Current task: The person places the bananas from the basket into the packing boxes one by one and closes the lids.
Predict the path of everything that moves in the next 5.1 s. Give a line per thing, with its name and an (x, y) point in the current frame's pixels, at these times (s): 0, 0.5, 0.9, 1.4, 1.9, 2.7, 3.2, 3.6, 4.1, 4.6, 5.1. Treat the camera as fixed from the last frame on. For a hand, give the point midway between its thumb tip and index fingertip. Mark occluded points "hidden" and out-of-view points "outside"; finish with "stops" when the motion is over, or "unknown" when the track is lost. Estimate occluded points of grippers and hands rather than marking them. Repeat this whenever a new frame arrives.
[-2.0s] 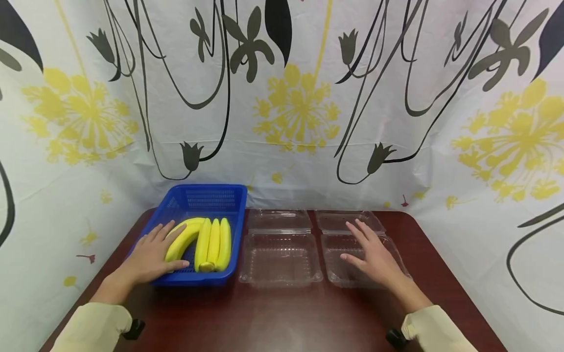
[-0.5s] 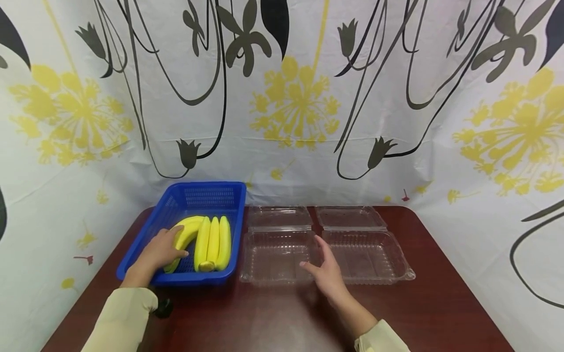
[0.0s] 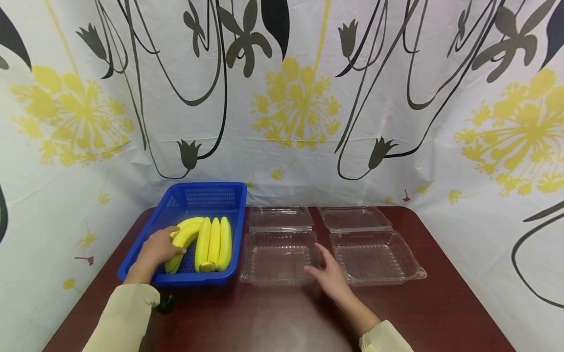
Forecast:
yellow banana bunch: (185, 234) (186, 233) (183, 226) (179, 214) (190, 201) (228, 196) (249, 198) (269, 208) (282, 222) (288, 232) (288, 233)
left hand: (186, 240) (187, 237) (184, 230) (179, 221) (188, 209) (225, 210) (245, 214) (264, 222) (278, 234) (284, 242) (283, 244)

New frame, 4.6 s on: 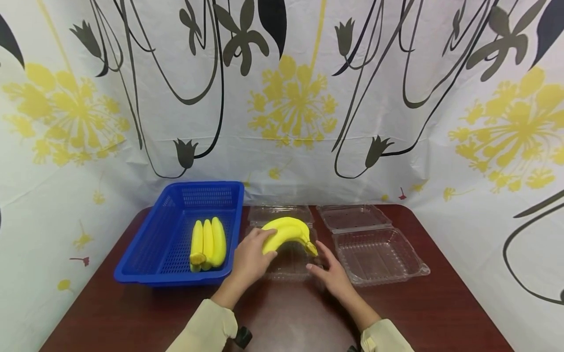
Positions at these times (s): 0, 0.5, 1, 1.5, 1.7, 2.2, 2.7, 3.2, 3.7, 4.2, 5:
yellow banana bunch: (285, 231) (286, 231) (286, 243) (286, 243) stops
left hand: (282, 241) (281, 242) (280, 248) (278, 249) (277, 249) (270, 252) (257, 254) (255, 258) stops
right hand: (317, 253) (318, 253) (317, 253) (317, 253) (317, 252) (319, 249) (320, 237) (321, 221) (320, 210) (320, 209) (326, 211)

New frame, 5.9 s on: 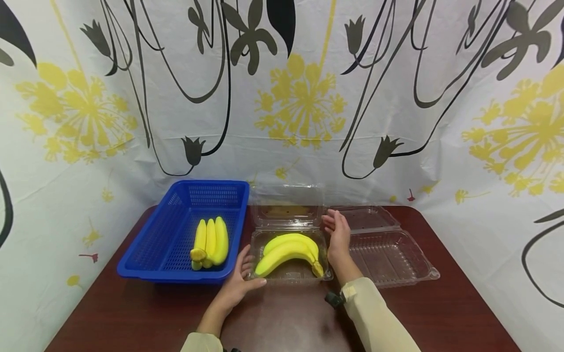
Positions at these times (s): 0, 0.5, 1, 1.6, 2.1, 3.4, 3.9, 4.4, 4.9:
yellow banana bunch: (289, 247) (289, 247) (289, 247) (288, 237) (288, 237) (288, 233) (288, 232) (288, 230) (287, 227)
left hand: (262, 262) (262, 262) (262, 260) (263, 255) (260, 253) (261, 249) (262, 249) (262, 248) (260, 245)
right hand: (339, 211) (340, 219) (338, 229) (327, 235) (329, 245) (331, 244) (331, 243) (330, 241) (328, 237)

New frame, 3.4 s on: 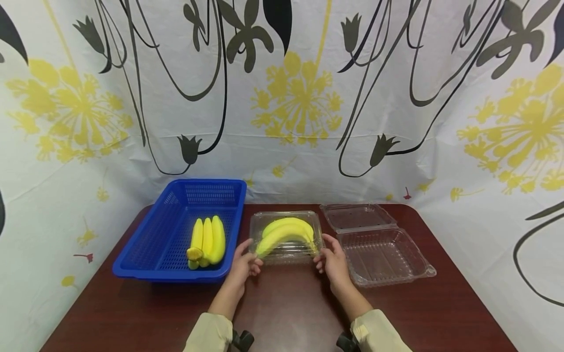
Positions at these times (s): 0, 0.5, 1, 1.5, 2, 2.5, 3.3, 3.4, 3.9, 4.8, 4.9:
left hand: (258, 248) (259, 248) (259, 246) (257, 243) (254, 241) (264, 239) (249, 226) (243, 227) (231, 241) (213, 254) (212, 256)
right hand: (328, 243) (328, 241) (328, 239) (326, 235) (325, 233) (325, 235) (340, 223) (342, 223) (358, 226) (384, 231) (388, 231)

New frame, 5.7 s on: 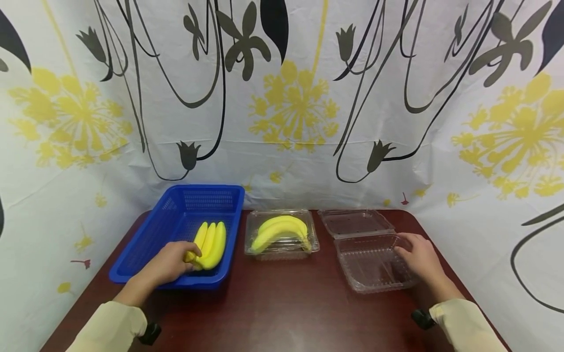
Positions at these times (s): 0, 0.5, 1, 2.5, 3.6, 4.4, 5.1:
yellow banana bunch: (209, 244) (205, 250) (201, 241) (224, 224) (279, 238) (317, 258) (326, 260)
clear plastic clamshell box: (370, 250) (367, 250) (362, 250) (342, 250) stops
left hand: (204, 263) (201, 255) (195, 244) (214, 233) (266, 248) (303, 262) (314, 258)
right hand: (403, 242) (406, 248) (403, 247) (381, 246) stops

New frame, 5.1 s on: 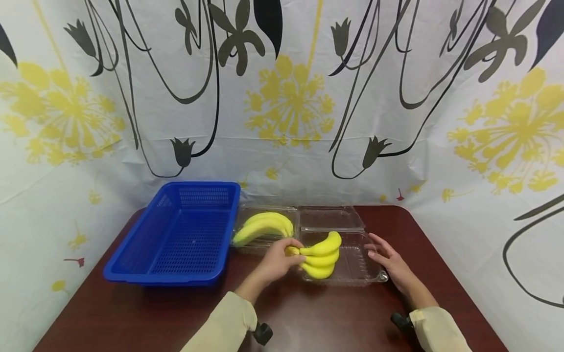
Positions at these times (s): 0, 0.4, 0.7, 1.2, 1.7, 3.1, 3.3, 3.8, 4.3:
yellow banana bunch: (321, 257) (326, 258) (331, 259) (336, 260) (342, 261) stops
left hand: (310, 254) (311, 254) (314, 253) (320, 256) (325, 263) (314, 266) stops
right hand: (374, 244) (374, 244) (374, 244) (375, 243) (375, 243) (382, 226) (382, 218) (380, 213) (384, 217)

